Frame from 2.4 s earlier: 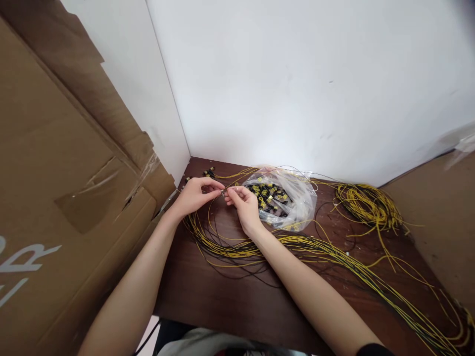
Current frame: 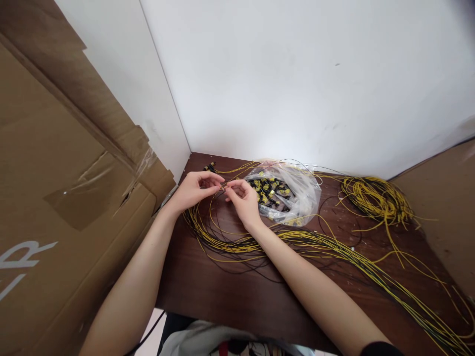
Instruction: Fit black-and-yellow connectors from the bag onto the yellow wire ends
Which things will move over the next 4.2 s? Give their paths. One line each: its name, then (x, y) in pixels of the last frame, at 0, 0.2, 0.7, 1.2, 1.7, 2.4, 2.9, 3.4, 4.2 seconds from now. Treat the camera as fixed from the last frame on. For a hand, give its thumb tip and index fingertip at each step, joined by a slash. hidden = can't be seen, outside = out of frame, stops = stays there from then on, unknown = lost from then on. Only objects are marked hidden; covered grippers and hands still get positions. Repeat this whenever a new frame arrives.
left hand: (223, 187)/(226, 183) (221, 185)/(224, 183) (224, 190)/(224, 191) (228, 192)/(232, 188) (225, 194)/(220, 206) (223, 201)/(226, 202) (226, 193)/(227, 198) (226, 194)/(223, 204) (221, 186)/(223, 190)
right hand: (226, 189)/(229, 187) (228, 188)/(229, 186) (228, 188)/(227, 184) (225, 185)/(219, 183) (234, 176)/(230, 175) (237, 176)/(237, 172) (237, 180)/(235, 173) (228, 188)/(226, 184) (227, 182)/(227, 172)

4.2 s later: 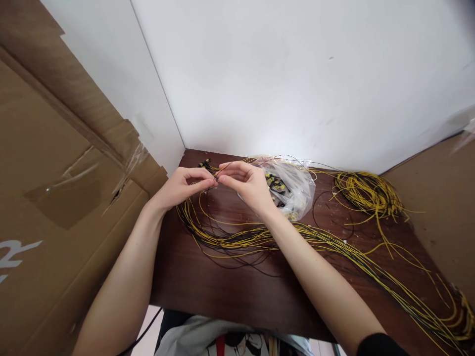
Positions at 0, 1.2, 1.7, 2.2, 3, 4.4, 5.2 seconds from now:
yellow and black wire pair: (216, 177) (195, 173) (196, 160) (213, 173) (219, 183) (225, 177) (258, 162)
left hand: (215, 183)/(217, 187) (194, 152)/(195, 156) (183, 92)/(189, 99) (240, 128)/(243, 134) (218, 188)/(220, 180) (216, 200)/(215, 203) (216, 202)/(216, 206)
right hand: (221, 178)/(220, 168) (204, 193)/(197, 204) (206, 192)/(200, 205) (198, 197)/(215, 173) (224, 181)/(214, 184) (238, 156)/(231, 159) (311, 118)/(299, 124)

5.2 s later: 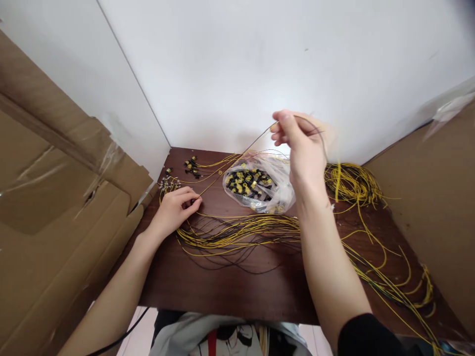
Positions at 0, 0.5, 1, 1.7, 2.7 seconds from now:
yellow and black wire pair: (239, 158) (305, 156) (288, 203) (224, 201) (281, 177)
right hand: (284, 112)/(274, 118) (464, 93)/(438, 101) (324, 120)/(315, 125) (208, 193)/(211, 196) (311, 171)/(314, 182)

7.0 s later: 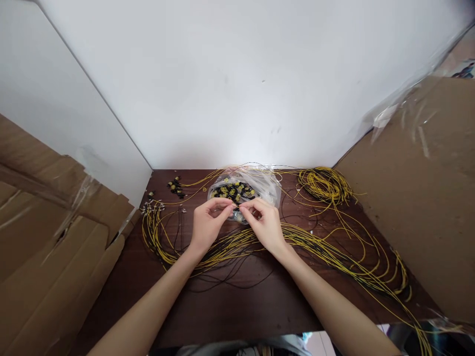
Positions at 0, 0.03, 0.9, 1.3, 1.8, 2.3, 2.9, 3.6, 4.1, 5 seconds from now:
left hand: (235, 207)/(233, 204) (235, 207)/(233, 204) (236, 209)/(235, 206) (236, 208)/(235, 206) (237, 210)/(238, 207) (236, 208)/(239, 206) (238, 210)/(239, 211) (240, 212)/(238, 215) (239, 211)/(237, 215) (239, 212)/(239, 210)
right hand: (243, 207)/(238, 209) (243, 208)/(238, 209) (242, 211)/(240, 216) (242, 212)/(239, 213) (243, 210)/(242, 213) (242, 210)/(241, 213) (242, 211)/(241, 215) (243, 213)/(239, 217) (235, 220)/(237, 216) (243, 212)/(238, 213)

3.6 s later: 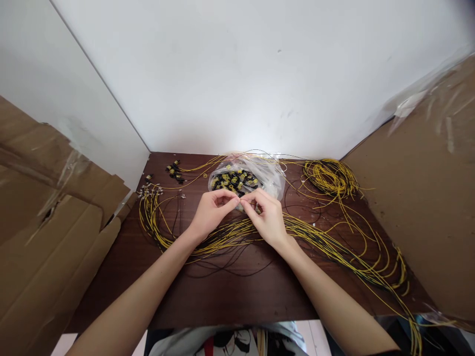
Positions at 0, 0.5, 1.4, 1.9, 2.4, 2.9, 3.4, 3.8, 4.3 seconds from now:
right hand: (245, 202)/(241, 205) (237, 208)/(238, 204) (245, 201)/(240, 201) stops

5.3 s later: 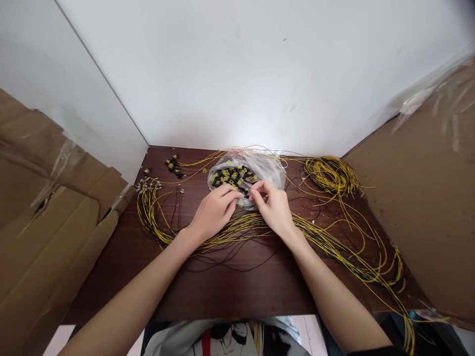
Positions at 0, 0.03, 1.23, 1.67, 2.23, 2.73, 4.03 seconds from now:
black-and-yellow connector: (249, 192) (249, 192) (239, 193) stops
left hand: (237, 200)/(245, 198) (236, 200)/(245, 197) (235, 195)/(240, 190) (237, 196)/(237, 191) (236, 195)/(241, 191) (239, 193)/(242, 195) (240, 201)/(245, 198)
right hand: (254, 191)/(251, 193) (254, 191)/(251, 193) (243, 198)/(240, 200) (245, 195)/(242, 195) (245, 193)/(243, 194) stops

